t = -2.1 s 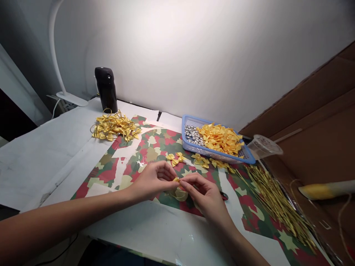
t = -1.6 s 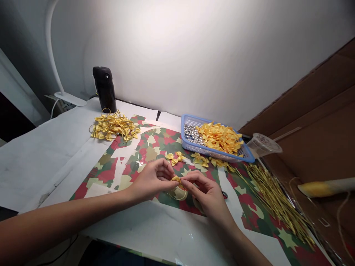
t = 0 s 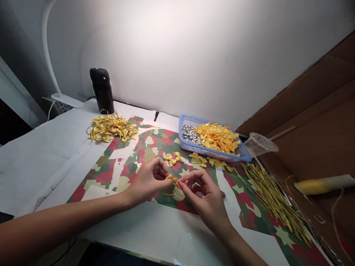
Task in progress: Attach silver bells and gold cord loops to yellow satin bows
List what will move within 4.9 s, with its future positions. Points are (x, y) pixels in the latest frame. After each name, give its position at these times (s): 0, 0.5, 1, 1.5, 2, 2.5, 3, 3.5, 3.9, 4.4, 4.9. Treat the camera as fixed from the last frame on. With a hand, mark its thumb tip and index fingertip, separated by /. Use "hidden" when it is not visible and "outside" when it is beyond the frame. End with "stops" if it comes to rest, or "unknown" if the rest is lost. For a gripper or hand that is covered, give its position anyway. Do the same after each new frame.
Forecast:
left hand: (174, 181)/(167, 174) (175, 183)/(168, 177) (176, 185)/(168, 179) (174, 182)/(167, 176) (174, 186)/(168, 179) (174, 188)/(168, 180) (175, 188)/(168, 181) (177, 185)/(168, 179) (177, 179)/(166, 175) (177, 177)/(165, 171) (177, 176)/(164, 171)
right hand: (181, 181)/(184, 183) (183, 180)/(182, 179) (182, 180)/(180, 178) (183, 183)/(179, 183) (184, 181)/(181, 181) (183, 180)/(181, 180) (184, 181)/(181, 181) (185, 181)/(182, 180) (183, 186)/(178, 187) (179, 184)/(180, 181) (177, 183)/(179, 176)

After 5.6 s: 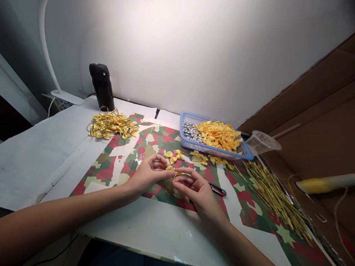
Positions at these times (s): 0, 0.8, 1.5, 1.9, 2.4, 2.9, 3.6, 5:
yellow satin bow with silver bell and gold cord loop: (174, 172) (175, 174) (175, 173) (175, 176) (176, 178) stops
left hand: (176, 173)/(165, 166) (180, 177)/(170, 170) (181, 177)/(172, 169) (179, 178)/(171, 168) (181, 181)/(173, 170) (181, 181)/(172, 170) (182, 180)/(172, 169) (180, 184)/(173, 170)
right hand: (174, 183)/(175, 172) (180, 174)/(180, 178) (181, 174)/(180, 178) (182, 174)/(182, 181) (182, 180)/(182, 185) (188, 176)/(187, 183) (192, 171)/(193, 180) (189, 178)/(190, 183)

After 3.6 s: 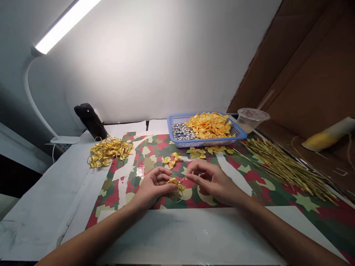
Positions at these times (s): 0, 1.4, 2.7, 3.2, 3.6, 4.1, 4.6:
right hand: (186, 173)/(191, 181) (187, 181)/(190, 185) (199, 171)/(211, 178) (189, 190)/(183, 184) (179, 185)/(181, 183) (178, 185)/(180, 191) (177, 182)/(180, 185)

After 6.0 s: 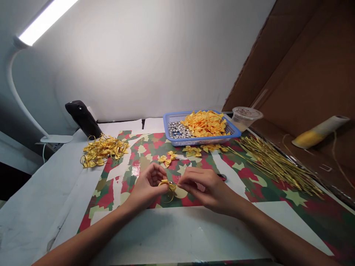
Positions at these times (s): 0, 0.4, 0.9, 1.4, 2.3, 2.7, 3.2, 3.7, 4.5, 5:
left hand: (169, 189)/(164, 177) (172, 186)/(166, 174) (173, 184)/(167, 177) (173, 183)/(168, 177) (173, 184)/(167, 181) (172, 182)/(167, 180) (171, 183)/(167, 181) (171, 183)/(166, 182) (171, 183)/(166, 182) (169, 180)/(165, 179)
right hand: (182, 184)/(182, 193) (178, 185)/(178, 190) (176, 186)/(175, 188) (176, 185)/(176, 188) (177, 184)/(174, 189) (176, 186)/(174, 187) (178, 184)/(176, 187) (179, 185)/(176, 188) (178, 185)/(175, 189) (179, 184)/(177, 185)

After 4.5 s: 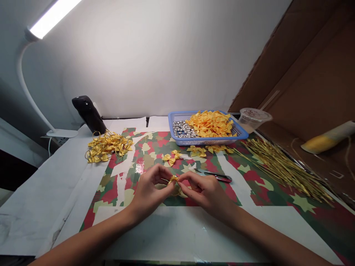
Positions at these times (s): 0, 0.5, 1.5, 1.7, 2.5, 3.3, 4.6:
yellow satin bow with silver bell and gold cord loop: (174, 180) (173, 179) (178, 184) (179, 186) (181, 187) (176, 187) (175, 187)
red and black thread snips: (214, 176) (214, 176) (214, 176) (214, 176) (212, 173) (195, 176) (183, 181)
left hand: (176, 181)/(171, 180) (174, 178)/(170, 177) (175, 178)/(174, 181) (178, 184)/(181, 186) (181, 188)/(184, 183) (174, 185)/(180, 179) (172, 185)/(181, 177)
right hand: (182, 183)/(180, 188) (183, 182)/(181, 184) (183, 180)/(182, 185) (184, 179)/(181, 183) (207, 173)/(206, 169) (193, 171)/(198, 182) (183, 178)/(191, 190)

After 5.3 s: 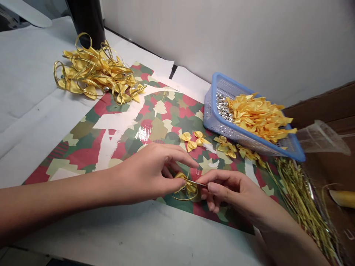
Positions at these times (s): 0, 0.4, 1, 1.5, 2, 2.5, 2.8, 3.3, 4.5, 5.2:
yellow satin bow with silver bell and gold cord loop: (186, 184) (186, 184) (185, 184) (185, 184) (185, 183) (186, 173) (188, 178) (187, 180) (189, 167) (189, 168)
red and black thread snips: (203, 185) (203, 185) (202, 184) (202, 184) (213, 177) (214, 161) (222, 161) stops
left hand: (181, 178)/(201, 173) (181, 178)/(200, 173) (180, 178)/(200, 173) (181, 178)/(200, 173) (181, 177)/(200, 167) (175, 169)/(213, 154) (176, 171)/(212, 156) (176, 170)/(199, 153) (180, 167)/(193, 154) (174, 164)/(189, 152)
right hand: (204, 184)/(197, 188) (203, 184)/(196, 188) (202, 184)/(197, 187) (201, 185)/(197, 187) (212, 176)/(205, 178) (214, 164)/(211, 157) (203, 177)/(200, 170) (194, 190)/(202, 196) (201, 174)/(198, 182) (202, 177)/(203, 185)

